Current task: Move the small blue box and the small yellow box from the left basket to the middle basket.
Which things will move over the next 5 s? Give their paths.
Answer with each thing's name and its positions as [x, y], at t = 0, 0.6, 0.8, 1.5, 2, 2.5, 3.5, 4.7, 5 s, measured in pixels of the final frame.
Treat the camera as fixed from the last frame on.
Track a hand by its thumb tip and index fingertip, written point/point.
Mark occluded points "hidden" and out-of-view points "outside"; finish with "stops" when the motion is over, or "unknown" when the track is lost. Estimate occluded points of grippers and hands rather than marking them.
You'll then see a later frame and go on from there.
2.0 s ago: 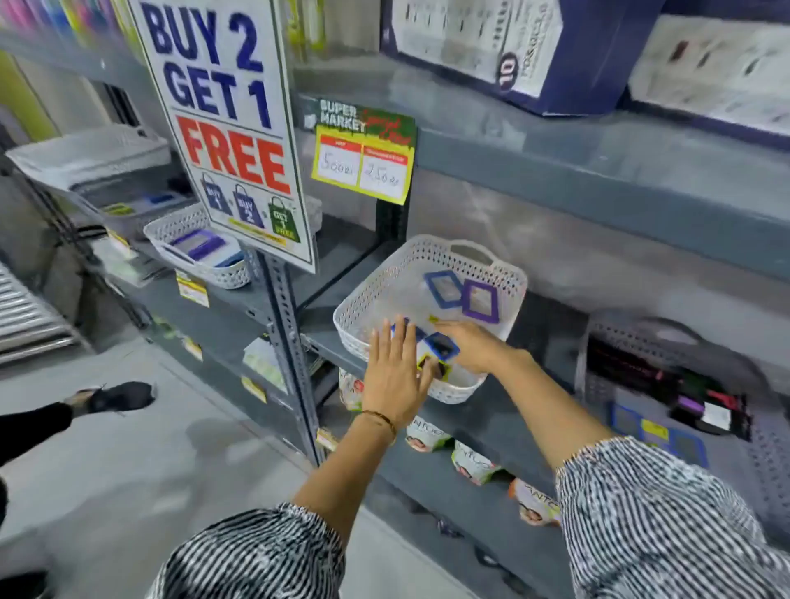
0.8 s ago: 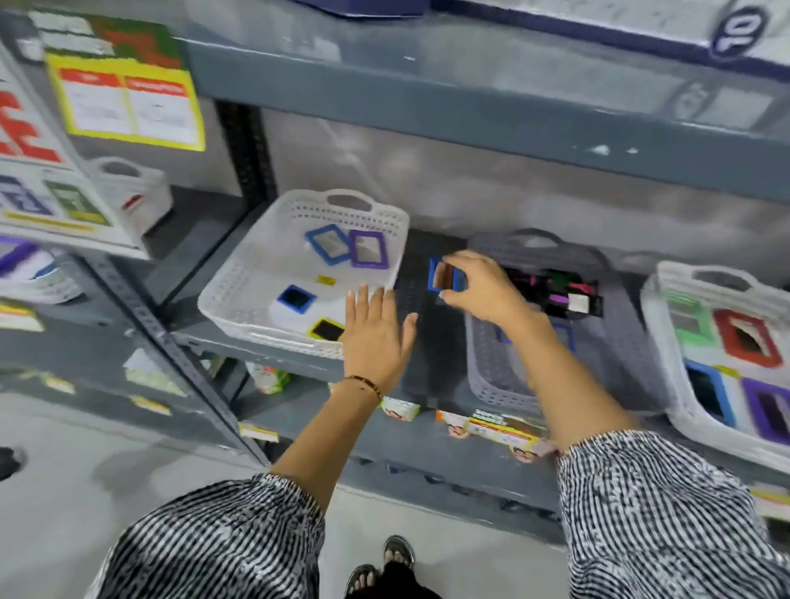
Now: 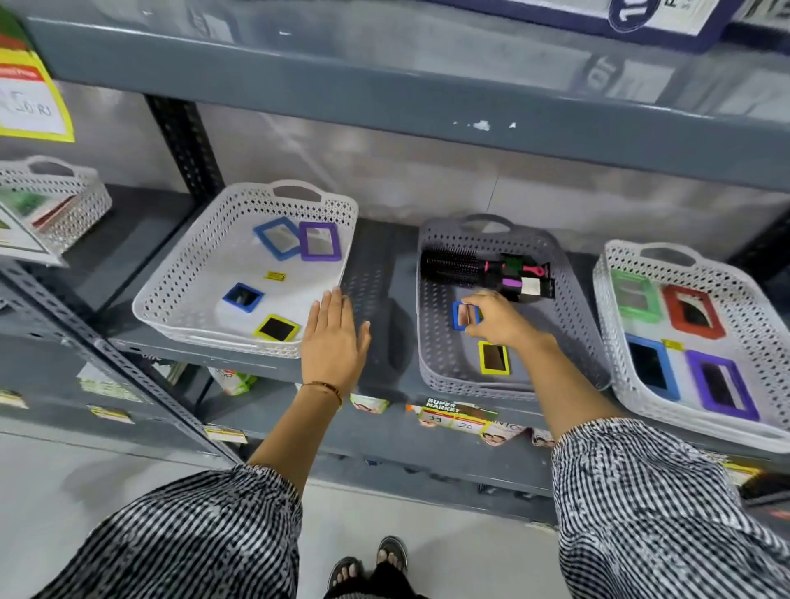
small blue-framed box: [243, 296] [243, 296] [243, 296] [243, 296] [243, 301] [253, 298] [512, 312] [516, 322] [515, 320]
left hand: [365, 321]/[342, 295] [365, 321]/[344, 296] [366, 319]/[344, 294] [252, 303]/[212, 290] [243, 308]/[216, 301] [243, 309]/[218, 297] [373, 295]/[346, 279] [372, 287]/[347, 269] [310, 285]/[281, 269]
right hand: [475, 331]/[469, 325] [474, 329]/[471, 326] [473, 331]/[469, 325] [308, 272]/[283, 254] [248, 296]/[225, 290] [267, 304]/[254, 298] [519, 326]/[517, 316] [512, 308]/[502, 272] [410, 277]/[392, 254]

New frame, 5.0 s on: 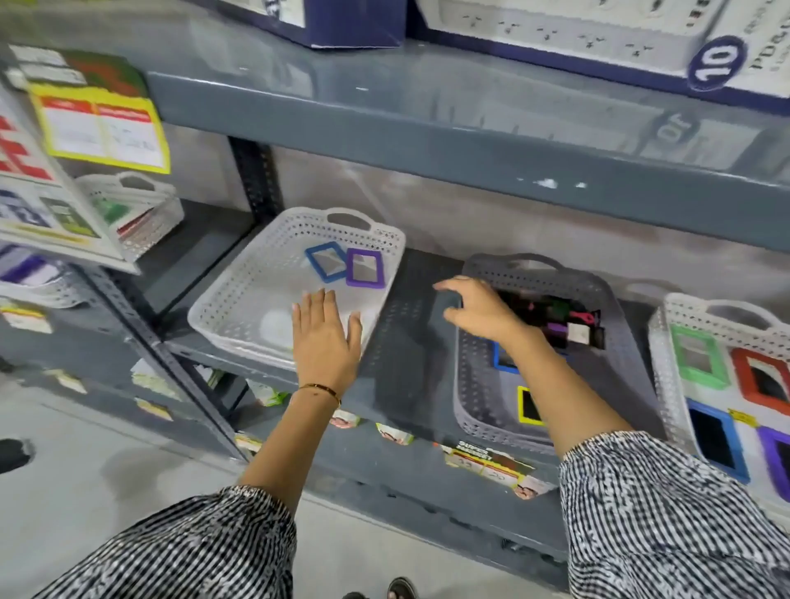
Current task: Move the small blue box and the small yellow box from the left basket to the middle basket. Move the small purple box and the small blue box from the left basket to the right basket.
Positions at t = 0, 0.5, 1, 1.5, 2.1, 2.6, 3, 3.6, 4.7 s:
small yellow-framed box: [316, 349] [314, 348] [313, 347] [372, 298] [535, 397] [534, 405] stops
left hand: [353, 312]/[327, 293] [282, 331]/[251, 321] [280, 332]/[252, 319] [341, 316]/[316, 301] [395, 331]/[373, 315] [397, 331]/[375, 314] [398, 330]/[376, 313] [379, 312]/[356, 296] [322, 298]/[292, 288]
right hand: [452, 313]/[436, 288] [339, 356]/[310, 345] [328, 354]/[319, 356] [375, 319]/[370, 290] [539, 411]/[540, 395] [540, 425]/[537, 397] [542, 425]/[538, 399] [469, 332]/[468, 303] [343, 283]/[379, 255]

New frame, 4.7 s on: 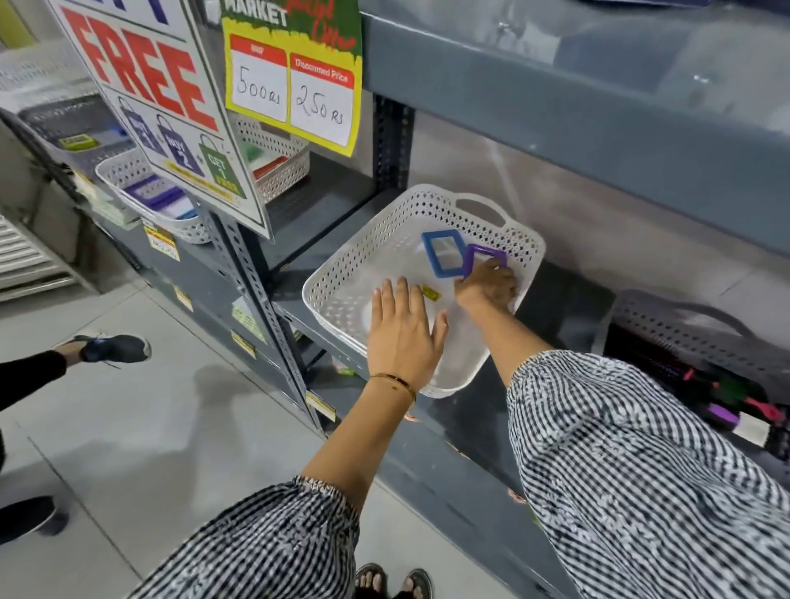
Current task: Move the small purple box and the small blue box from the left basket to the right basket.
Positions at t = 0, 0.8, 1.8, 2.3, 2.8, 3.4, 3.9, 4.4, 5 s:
purple-framed box: [486, 261] [738, 363] outside outside outside stops
larger blue-framed box: [446, 253] [446, 253] [446, 253] [446, 253] [446, 253] [446, 253] [447, 250] [446, 251] [542, 250]
left hand: [446, 308]/[410, 283] [629, 402]/[589, 361] outside outside outside [526, 343]/[485, 318] [437, 289]/[406, 279] [435, 293]/[408, 280] [478, 307]/[455, 301]
right hand: [457, 282]/[505, 260] [677, 377]/[756, 384] outside outside outside [572, 330]/[601, 297] [441, 268]/[466, 262] [431, 266]/[466, 259] [534, 278]/[578, 258]

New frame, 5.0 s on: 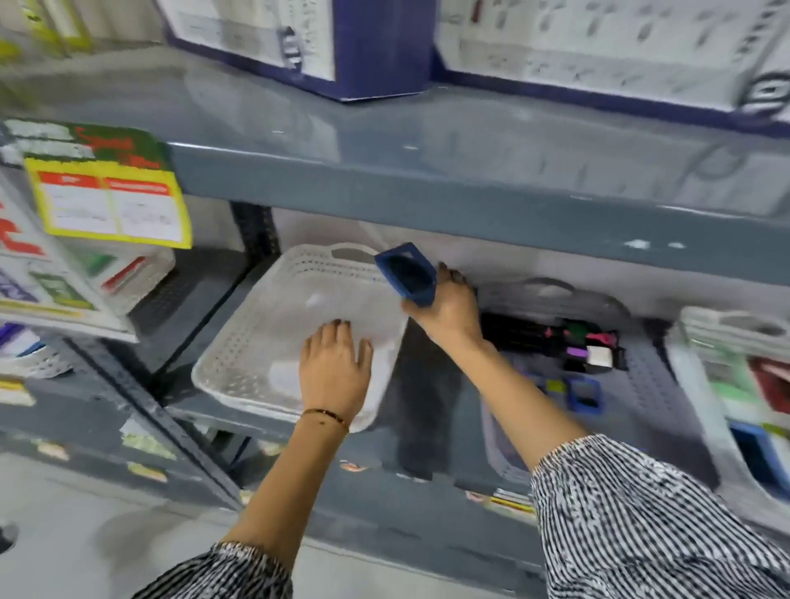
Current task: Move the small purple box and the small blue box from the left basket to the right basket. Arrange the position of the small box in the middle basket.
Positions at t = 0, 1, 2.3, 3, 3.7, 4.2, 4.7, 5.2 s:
larger blue-framed box: [407, 273] [746, 442] [749, 454] [758, 454] stops
left hand: [366, 338]/[348, 339] [755, 464]/[720, 434] [752, 467]/[724, 439] [753, 466]/[725, 437] [757, 468]/[727, 437] [758, 467]/[729, 438] [675, 417]/[623, 397] [558, 413]/[531, 394]
right hand: [405, 298]/[433, 271] [752, 450]/outside [756, 444]/[787, 465] outside outside outside [690, 387]/[682, 349] [605, 418]/[585, 367]

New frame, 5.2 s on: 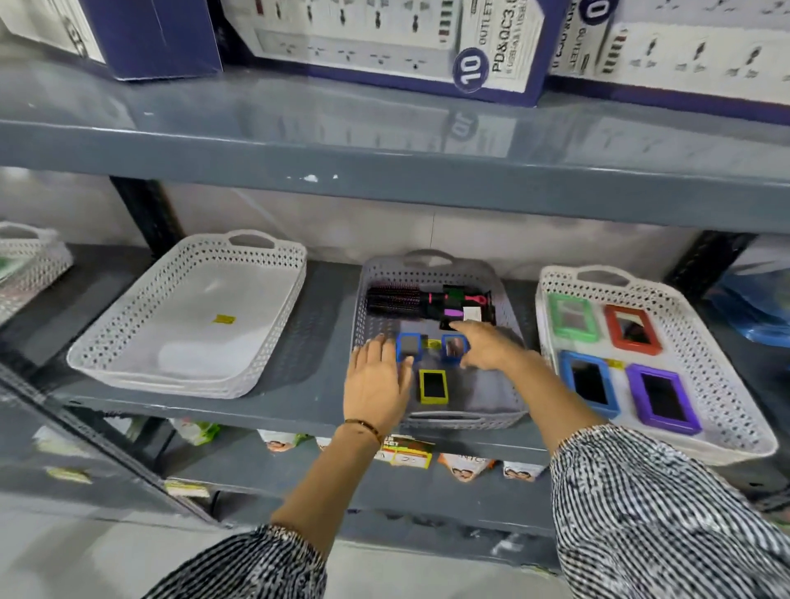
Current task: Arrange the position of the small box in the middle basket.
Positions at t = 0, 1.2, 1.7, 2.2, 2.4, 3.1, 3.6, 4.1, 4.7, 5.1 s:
left hand: [407, 359]/[390, 347] [408, 359]/[391, 352] [405, 363]/[391, 355] [406, 361]/[392, 357] [406, 358]/[391, 358] [408, 359]/[390, 354] [411, 359]/[393, 357] [418, 395]/[414, 393] [371, 421]/[404, 398] [358, 418]/[396, 394]
right hand: [464, 364]/[453, 323] [434, 383]/[424, 354] [440, 402]/[421, 380] [431, 391]/[416, 356] [417, 352]/[412, 317] [410, 351]/[404, 332] [407, 361]/[406, 319] [456, 371]/[457, 355] [478, 422]/[474, 414] [468, 423]/[464, 418]

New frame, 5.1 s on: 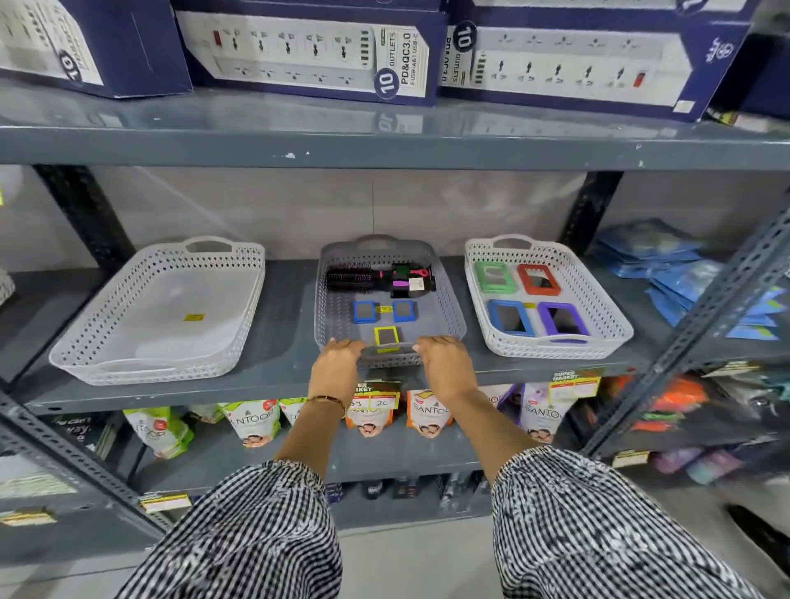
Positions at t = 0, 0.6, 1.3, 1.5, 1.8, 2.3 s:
left hand: [336, 365]/[364, 343] [362, 360]/[369, 323] [456, 344]/[468, 331] [454, 345]/[466, 334] [448, 346]/[462, 336] [446, 347]/[461, 340]
right hand: [424, 353]/[421, 352] [453, 332]/[453, 315] [559, 358]/[529, 337] [562, 354]/[532, 334] stops

